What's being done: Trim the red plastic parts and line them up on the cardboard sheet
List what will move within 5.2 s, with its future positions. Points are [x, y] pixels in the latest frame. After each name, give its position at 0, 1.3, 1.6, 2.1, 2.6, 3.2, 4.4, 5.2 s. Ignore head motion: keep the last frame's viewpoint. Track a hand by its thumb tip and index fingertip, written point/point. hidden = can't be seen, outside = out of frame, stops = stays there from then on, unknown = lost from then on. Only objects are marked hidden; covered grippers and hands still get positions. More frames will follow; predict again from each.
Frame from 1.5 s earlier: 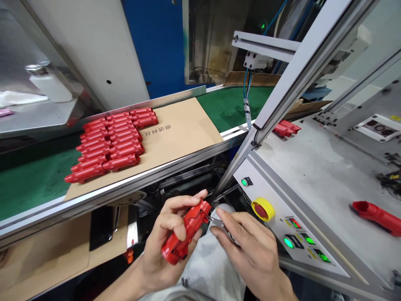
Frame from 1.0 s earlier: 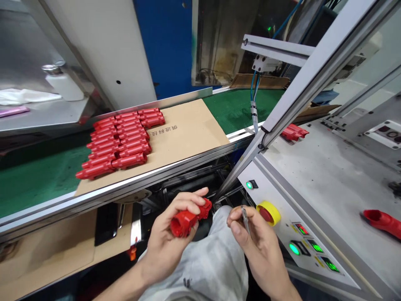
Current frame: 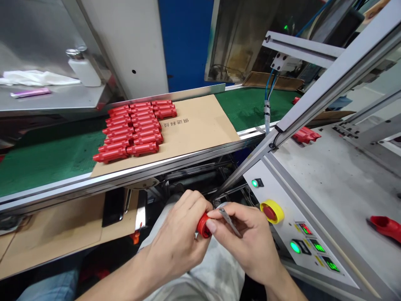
red plastic tubular part: [204, 224] [212, 225] [212, 225] [210, 224] [211, 230] stops
small metal cutting pliers: [228, 220] [228, 223] [232, 222] [235, 223] [230, 223] [229, 221] [228, 221] [234, 226]
left hand: [204, 221]/[209, 225] [209, 223]/[216, 224] [209, 224]/[216, 226] [212, 230]/[219, 226] [216, 233]/[218, 234] [216, 233]/[220, 230] [220, 235]/[216, 234] [224, 239]/[218, 235]
right hand: [209, 222]/[208, 224] [231, 223]/[227, 204] [230, 219]/[224, 207] [239, 225]/[232, 201] [235, 225]/[230, 204] [234, 222]/[231, 203] [232, 218]/[228, 204] [233, 223]/[224, 205]

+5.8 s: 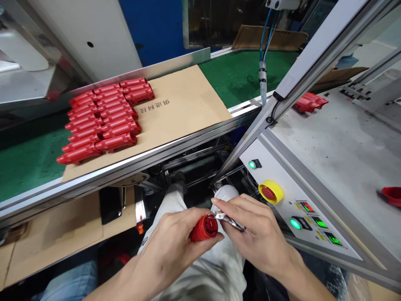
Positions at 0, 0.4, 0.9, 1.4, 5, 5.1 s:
red plastic tubular part: [204, 228] [203, 229] [203, 229] [195, 221] [142, 99] [142, 99]
red plastic tubular part: hidden hidden hidden hidden [215, 86] [204, 128]
small metal cutting pliers: [228, 220] [225, 219] [223, 218] [225, 195] [224, 192] [228, 186]
left hand: [218, 235]/[211, 229] [216, 236]/[212, 225] [216, 238]/[211, 225] [211, 233]/[209, 210] [234, 98]/[217, 90] [226, 135]/[206, 135]
right hand: [225, 214]/[212, 200] [224, 214]/[212, 201] [221, 217]/[209, 205] [222, 201]/[217, 194] [215, 189]/[213, 185] [218, 192]/[216, 179]

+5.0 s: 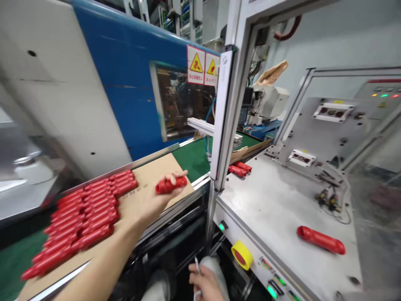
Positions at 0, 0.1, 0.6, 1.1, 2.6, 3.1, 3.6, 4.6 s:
red plastic tubular part: [171, 185] [163, 216] [157, 294] [157, 296] outside outside outside outside
small metal cutting pliers: [197, 269] [199, 260] [192, 284] [182, 288] [177, 299] [177, 298] [180, 299] [184, 300]
left hand: [183, 189]/[173, 185] [177, 217]/[165, 220] [172, 288]/outside outside/[164, 283] outside outside outside outside
right hand: [187, 269]/[188, 264] [188, 271]/[189, 254] [195, 283]/[186, 258] [190, 285]/[178, 267] [193, 290]/[174, 277] [189, 285]/[173, 276] [189, 285]/[174, 277] [197, 291]/[179, 277]

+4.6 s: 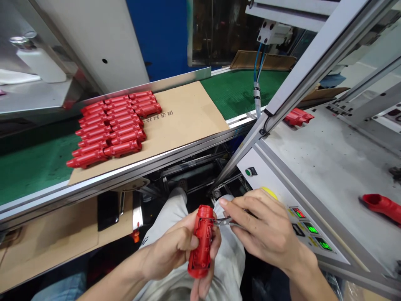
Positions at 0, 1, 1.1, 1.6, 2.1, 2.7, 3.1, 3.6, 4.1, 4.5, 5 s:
red plastic tubular part: [201, 241] [196, 236] [195, 236] [195, 231] [199, 222] [205, 226] [206, 227] [206, 226] [207, 223] [206, 227] [209, 230]
small metal cutting pliers: [226, 221] [220, 219] [219, 218] [223, 219] [218, 229] [223, 232] [221, 229] [220, 227] [229, 225] [222, 229] [225, 231]
left hand: [203, 239]/[214, 251] [195, 244]/[204, 239] [194, 243]/[203, 237] [194, 237]/[204, 226] [206, 232]/[207, 217] [212, 236]/[214, 220] [213, 238]/[213, 221] [214, 236]/[214, 220] [213, 236]/[214, 217] [213, 241]/[215, 220] [214, 244]/[217, 223]
right hand: [235, 216]/[223, 203] [232, 212]/[218, 200] [231, 211]/[217, 200] [228, 216]/[218, 200] [227, 228]/[213, 207] [231, 229]/[219, 209] [232, 226]/[222, 208] [232, 223]/[223, 205] [233, 223]/[222, 204] [228, 226]/[216, 206] [232, 229]/[220, 210]

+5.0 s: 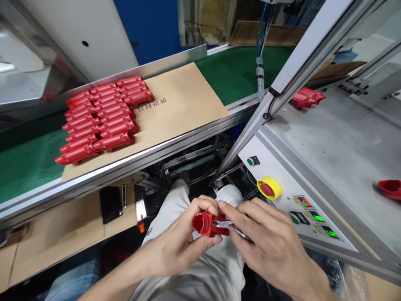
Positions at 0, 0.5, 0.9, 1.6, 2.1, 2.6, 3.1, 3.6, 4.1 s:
red plastic tubular part: [209, 224] [209, 225] [209, 223] [201, 207] [203, 214] [199, 215] [197, 212] [200, 217] [199, 218]
small metal cutting pliers: [227, 225] [228, 225] [227, 225] [250, 210] [228, 211] [225, 204] [225, 207] [217, 214] [216, 213]
left hand: [215, 237]/[217, 216] [216, 237]/[218, 218] [215, 237]/[218, 217] [208, 218]/[193, 202] [210, 216]/[217, 204] [202, 207]/[212, 191] [197, 204]/[208, 191] [202, 210]/[210, 202] [200, 211]/[208, 203]
right hand: [234, 222]/[220, 203] [234, 221]/[221, 204] [234, 221]/[217, 203] [237, 216]/[235, 207] [215, 212]/[213, 209] [205, 208]/[201, 208] [206, 210]/[200, 204] [220, 213]/[209, 192] [218, 212]/[207, 191]

